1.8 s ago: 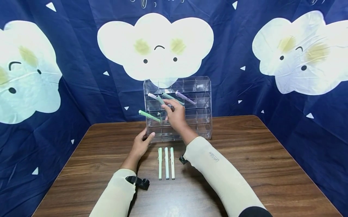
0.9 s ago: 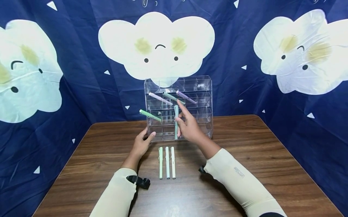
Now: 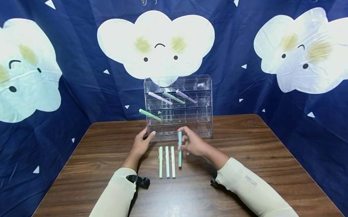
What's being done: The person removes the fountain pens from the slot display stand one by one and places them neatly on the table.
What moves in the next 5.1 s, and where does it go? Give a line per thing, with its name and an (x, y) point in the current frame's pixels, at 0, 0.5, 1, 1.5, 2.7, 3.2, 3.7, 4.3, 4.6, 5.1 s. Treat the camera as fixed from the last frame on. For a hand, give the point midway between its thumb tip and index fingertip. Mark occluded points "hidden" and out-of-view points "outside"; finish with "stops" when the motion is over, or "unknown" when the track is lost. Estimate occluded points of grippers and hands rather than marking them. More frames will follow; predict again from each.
blue-teal fountain pen: (180, 149) (179, 155) (179, 160) (178, 162) stops
right hand: (173, 141) (172, 147) (171, 151) (171, 153) (172, 151) (165, 141) (152, 121) (145, 113) stops

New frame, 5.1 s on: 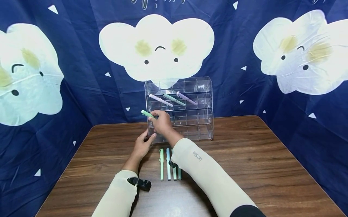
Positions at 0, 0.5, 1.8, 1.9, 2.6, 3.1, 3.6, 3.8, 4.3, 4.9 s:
bright green fountain pen: (152, 117) (152, 113) (162, 113) (165, 116) (180, 132) (184, 146) (186, 154) (185, 157) (186, 160) (185, 162)
right hand: (144, 116) (144, 111) (153, 111) (156, 114) (171, 127) (175, 136) (177, 145) (178, 147) (178, 151) (178, 154)

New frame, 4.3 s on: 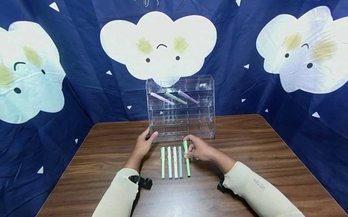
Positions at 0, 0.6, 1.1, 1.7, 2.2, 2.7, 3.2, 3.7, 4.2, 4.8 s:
right hand: (179, 149) (179, 152) (179, 153) (178, 153) (178, 153) (179, 148) (184, 134) (189, 110) (189, 96) (182, 95)

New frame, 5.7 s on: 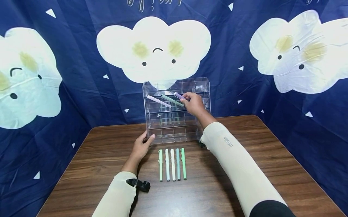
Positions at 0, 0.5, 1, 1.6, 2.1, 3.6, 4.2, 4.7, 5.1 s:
purple fountain pen: (185, 99) (185, 94) (186, 89) (186, 88) (184, 104) (189, 153) (190, 159) (190, 161) (189, 162)
right hand: (177, 99) (179, 93) (180, 84) (180, 84) (181, 92) (183, 144) (182, 150) (182, 151) (182, 153)

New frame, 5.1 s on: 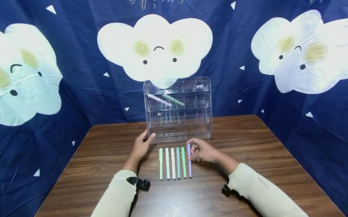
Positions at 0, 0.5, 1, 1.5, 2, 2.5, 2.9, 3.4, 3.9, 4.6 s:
right hand: (183, 152) (182, 154) (182, 154) (182, 152) (183, 150) (180, 143) (175, 131) (173, 114) (172, 98) (165, 97)

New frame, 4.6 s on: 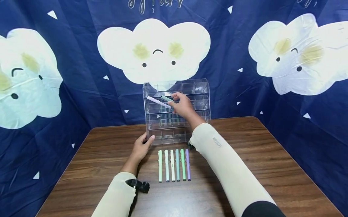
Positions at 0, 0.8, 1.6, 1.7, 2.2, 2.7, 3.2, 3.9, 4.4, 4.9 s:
sage-teal fountain pen: (172, 102) (173, 102) (172, 96) (172, 94) (170, 90) (170, 98) (175, 115) (184, 134) (193, 149) (195, 159)
right hand: (164, 100) (163, 100) (165, 93) (165, 92) (163, 88) (163, 95) (169, 103) (177, 124) (187, 140) (189, 149)

